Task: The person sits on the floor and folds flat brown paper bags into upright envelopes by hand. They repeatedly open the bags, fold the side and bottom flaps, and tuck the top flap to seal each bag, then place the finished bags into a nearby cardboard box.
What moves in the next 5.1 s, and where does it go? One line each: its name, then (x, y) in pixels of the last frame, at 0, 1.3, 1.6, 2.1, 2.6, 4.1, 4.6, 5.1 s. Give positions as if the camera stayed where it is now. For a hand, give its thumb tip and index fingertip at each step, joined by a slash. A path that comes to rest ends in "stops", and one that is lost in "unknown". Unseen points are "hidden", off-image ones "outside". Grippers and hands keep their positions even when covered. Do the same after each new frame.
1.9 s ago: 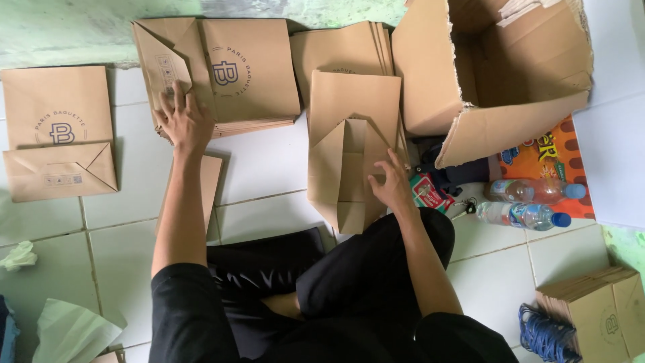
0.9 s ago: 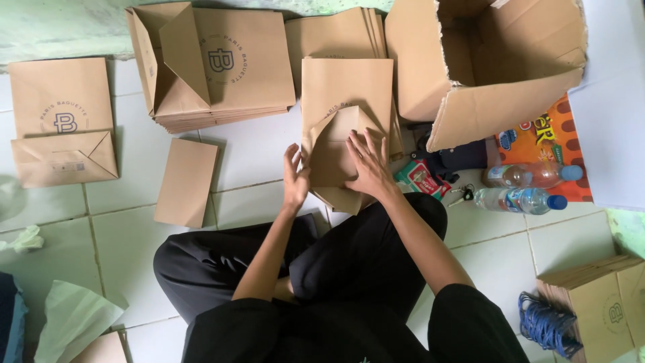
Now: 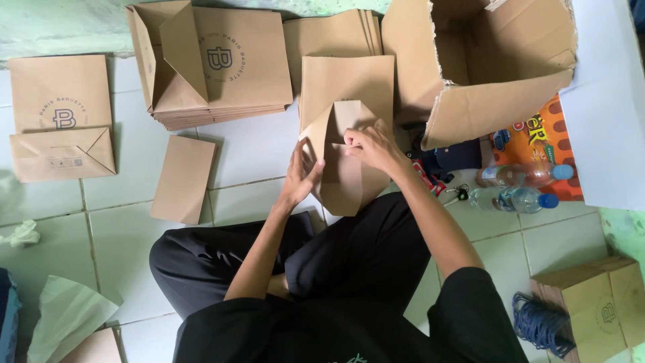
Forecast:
brown Paris Baguette paper bag: (346, 131) (365, 265) (365, 265) (365, 265) (352, 145) (360, 120) (367, 113) (351, 115)
rectangular brown cardboard insert: hidden (368, 174) (357, 191) (344, 200) (323, 159) (348, 152) (349, 151) (338, 154)
left hand: (325, 159)/(305, 138) (328, 217)/(323, 199) (259, 224)/(296, 180) (281, 187)/(276, 176) (289, 174)/(285, 167) (338, 179)/(355, 141) (345, 142)/(347, 126) (315, 140)/(307, 112)
right hand: (351, 153)/(350, 146) (385, 207)/(381, 215) (401, 198)/(401, 197) (384, 184)/(388, 168) (361, 162)/(389, 132) (367, 144)/(385, 129) (368, 138)/(375, 132) (365, 133)/(365, 96)

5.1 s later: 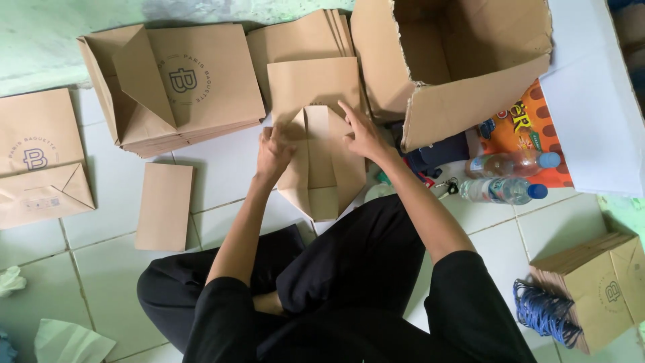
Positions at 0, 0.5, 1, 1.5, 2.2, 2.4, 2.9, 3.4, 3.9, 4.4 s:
brown Paris Baguette paper bag: (317, 134) (314, 132) (308, 136) (303, 134) (312, 139) (314, 139) stops
left hand: (295, 152)/(283, 124) (292, 166)/(289, 155) (285, 154)/(279, 136) (274, 146)/(276, 148) (273, 141)/(276, 142) (278, 141)/(279, 142) (321, 192)/(317, 157) (316, 189)/(319, 151) (315, 186)/(319, 145) (315, 185)/(320, 145)
right hand: (346, 139)/(340, 102) (340, 157)/(341, 151) (285, 147)/(286, 146) (280, 145)/(280, 145) (355, 142)/(352, 132) (357, 136)/(356, 127) (331, 192)/(326, 159) (332, 188)/(326, 154) (329, 186)/(325, 152) (331, 183)/(324, 151)

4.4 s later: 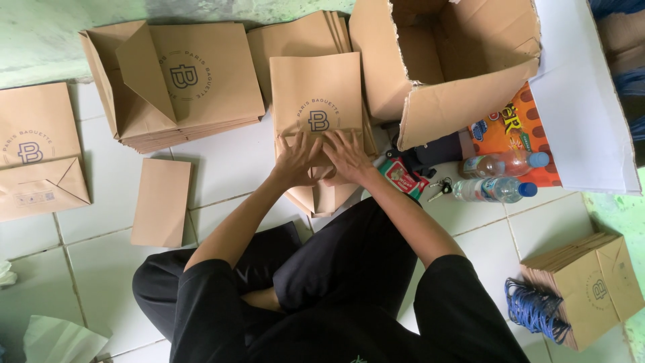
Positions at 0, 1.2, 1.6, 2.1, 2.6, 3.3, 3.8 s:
brown Paris Baguette paper bag: (317, 129) (318, 127) (318, 128) (319, 129) (319, 126) (316, 116) (294, 54)
left hand: (312, 181)/(318, 142) (315, 182)/(316, 141) (307, 196)/(314, 169) (300, 185)/(299, 179) (303, 172)/(304, 158) (319, 178)/(314, 153) (155, 108)/(99, 108)
right hand: (328, 179)/(322, 147) (323, 180)/(321, 145) (334, 181)/(336, 165) (344, 193)/(347, 176) (344, 163)/(360, 130) (328, 158)/(353, 130) (279, 110)/(306, 92)

